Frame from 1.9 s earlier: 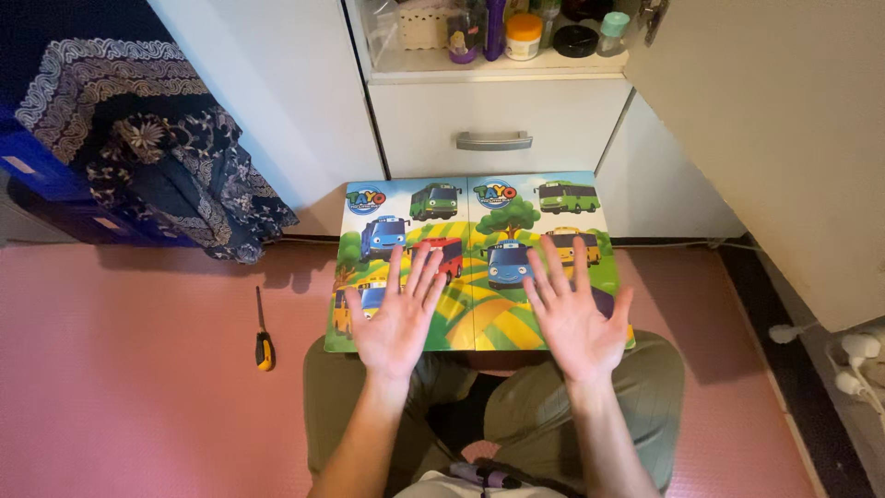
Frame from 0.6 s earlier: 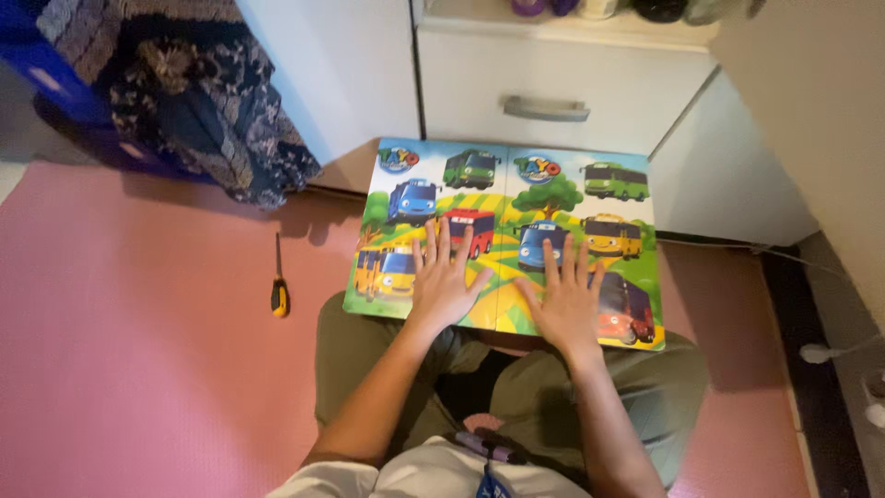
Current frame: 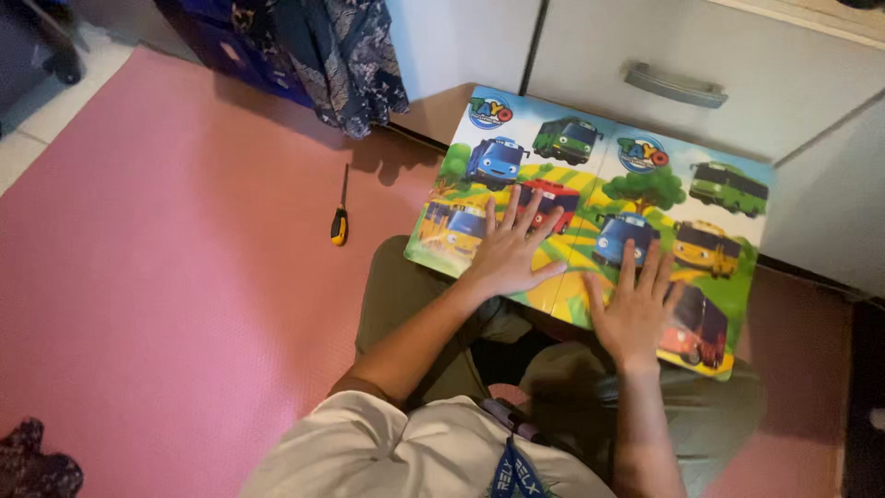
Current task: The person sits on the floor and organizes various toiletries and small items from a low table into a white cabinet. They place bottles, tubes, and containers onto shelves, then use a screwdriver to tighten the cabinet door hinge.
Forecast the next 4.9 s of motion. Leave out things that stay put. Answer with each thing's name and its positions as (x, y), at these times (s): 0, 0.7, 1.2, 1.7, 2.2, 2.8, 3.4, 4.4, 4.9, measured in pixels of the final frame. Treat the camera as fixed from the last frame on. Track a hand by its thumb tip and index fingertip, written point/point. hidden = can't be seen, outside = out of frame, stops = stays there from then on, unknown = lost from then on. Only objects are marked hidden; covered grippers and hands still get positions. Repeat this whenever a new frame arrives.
black and yellow screwdriver: (342, 209) (336, 221) (349, 153) (623, 245) (668, 141) (675, 139) (777, 66) outside outside
left hand: (563, 269)/(559, 209) (358, 250)/(340, 246) (355, 202)/(363, 194) (621, 276)/(629, 273) (633, 198)/(640, 155) (627, 159)/(645, 163) (711, 98)/(718, 76) outside (797, 4)/outside
right hand: (586, 277)/(630, 242) (592, 284)/(639, 249) (602, 283)/(640, 251) (662, 189)/(612, 177) (658, 151)/(634, 147) (652, 151)/(632, 143) (691, 152)/(638, 149) (698, 143)/(633, 138) (687, 142)/(631, 140)

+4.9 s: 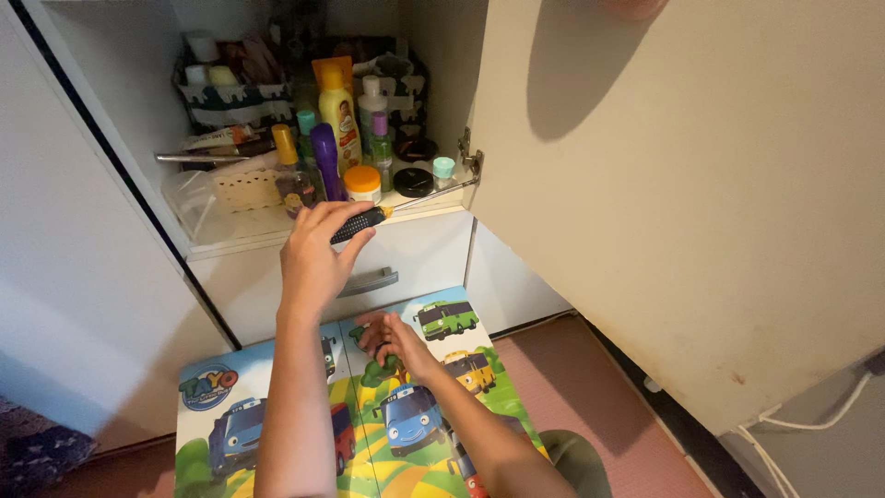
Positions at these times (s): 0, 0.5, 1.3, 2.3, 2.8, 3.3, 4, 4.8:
black and yellow screwdriver: (394, 209) (395, 213) (396, 213) (394, 199) (394, 197) (381, 197) (394, 177) (397, 176)
left hand: (372, 232)/(367, 205) (375, 235)/(369, 209) (371, 233)/(367, 208) (380, 207)/(359, 202) (381, 207)/(370, 205) (372, 206)/(360, 190) (385, 190)/(370, 181) (388, 186)/(374, 172)
right hand: (395, 310)/(360, 325) (392, 312)/(359, 326) (387, 316)/(357, 329) (381, 321)/(355, 331) stops

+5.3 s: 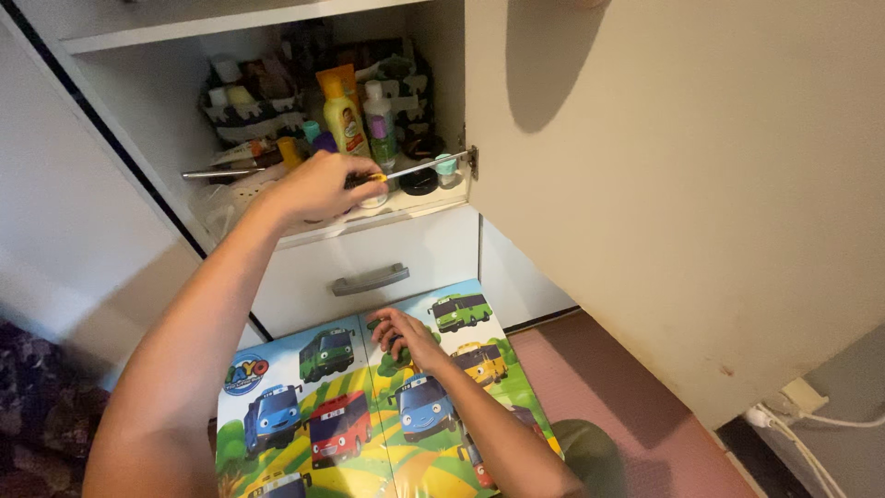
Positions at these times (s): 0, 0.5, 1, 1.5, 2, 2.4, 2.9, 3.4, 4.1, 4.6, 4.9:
black and yellow screwdriver: (387, 177) (392, 181) (398, 183) (607, 166) outside outside outside outside outside outside outside
left hand: (383, 191)/(378, 186) (388, 198)/(378, 183) (383, 209)/(392, 170) (547, 207)/(547, 153) (790, 73)/outside (862, 50)/outside (837, 18)/outside (828, 2)/outside outside outside outside
right hand: (395, 310)/(372, 322) (410, 311)/(384, 322) (414, 301)/(392, 314) (496, 316)/(486, 305) (768, 321)/(769, 320) (879, 318)/(884, 323) (856, 293)/outside (848, 287)/outside (835, 291)/(883, 302) (842, 293)/outside (842, 296)/outside

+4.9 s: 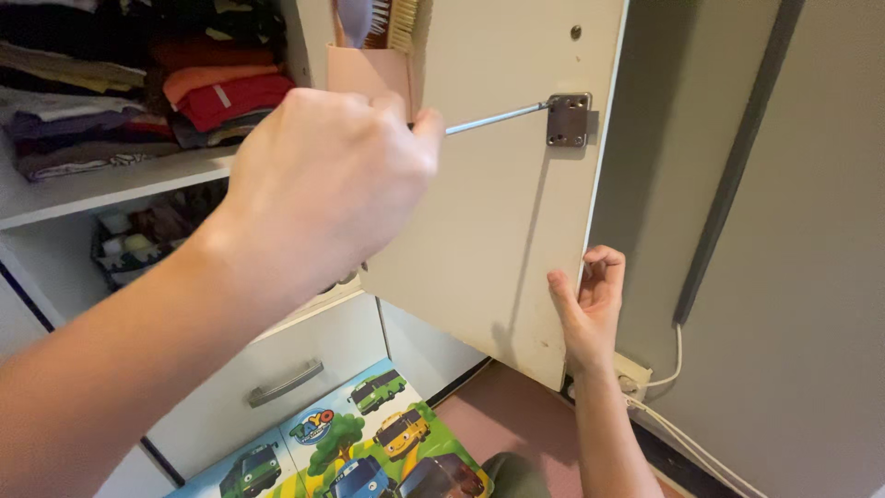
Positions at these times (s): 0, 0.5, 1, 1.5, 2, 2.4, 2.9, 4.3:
black and yellow screwdriver: (441, 133) (462, 185) (453, 177) (453, 179) (446, 164) (441, 180) (466, 182) (441, 202)
left hand: (394, 161)/(389, 147) (414, 204)/(431, 158) (394, 213)/(406, 190) (405, 208)/(406, 197) (437, 162)/(429, 158) (440, 191)/(445, 210) (416, 228)/(404, 221) (426, 229)/(432, 190)
right hand: (553, 273)/(586, 258) (547, 273)/(581, 262) (544, 276)/(578, 265) (543, 277)/(577, 266) (544, 277)/(579, 265) (544, 277)/(575, 249) (545, 276)/(570, 253) (535, 280)/(563, 255)

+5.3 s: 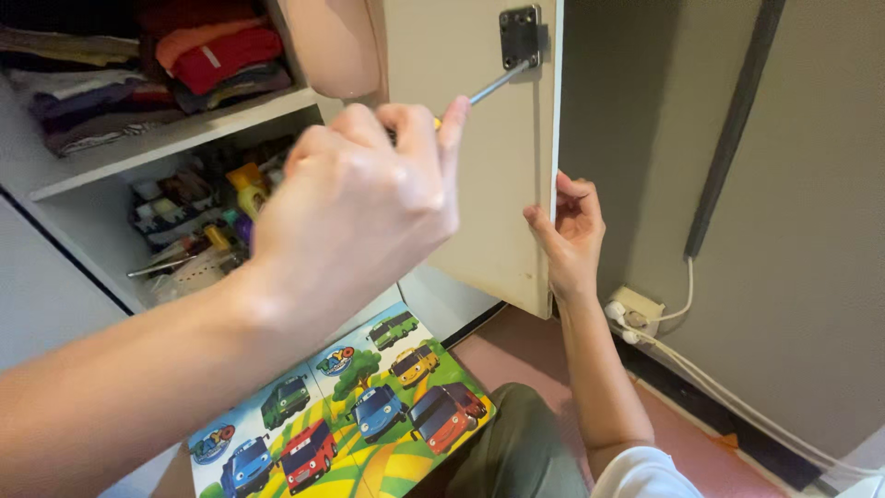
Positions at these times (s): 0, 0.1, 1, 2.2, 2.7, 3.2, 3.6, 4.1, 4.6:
black and yellow screwdriver: (445, 119) (434, 111) (430, 96) (415, 122) (405, 123) outside outside outside outside
left hand: (393, 143)/(456, 86) (393, 134)/(408, 94) (354, 170)/(416, 77) (394, 161)/(406, 134) (385, 174)/(401, 114) (307, 14)/outside outside outside (337, 5)/outside

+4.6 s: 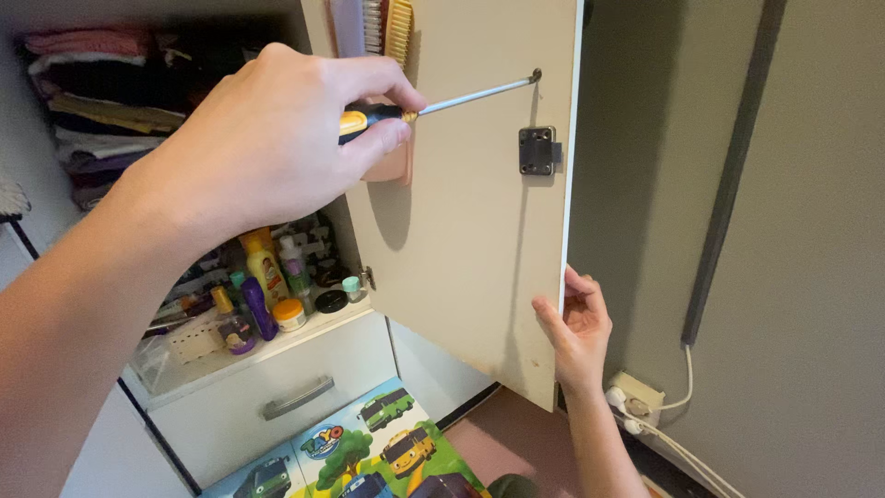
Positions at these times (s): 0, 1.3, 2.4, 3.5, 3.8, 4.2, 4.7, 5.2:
black and yellow screwdriver: (419, 112) (445, 90) (426, 78) (243, 490) outside outside outside (290, 489)
left hand: (400, 136)/(405, 105) (406, 105)/(394, 94) (390, 103)/(396, 72) outside/(238, 490) outside outside outside outside/(262, 497)
right hand: (540, 300)/(558, 273) (536, 300)/(554, 272) (534, 301)/(553, 273) (352, 415)/(345, 403) (320, 442)/(318, 420) (332, 448)/(329, 430) (336, 455)/(335, 447) (335, 445)/(336, 437)

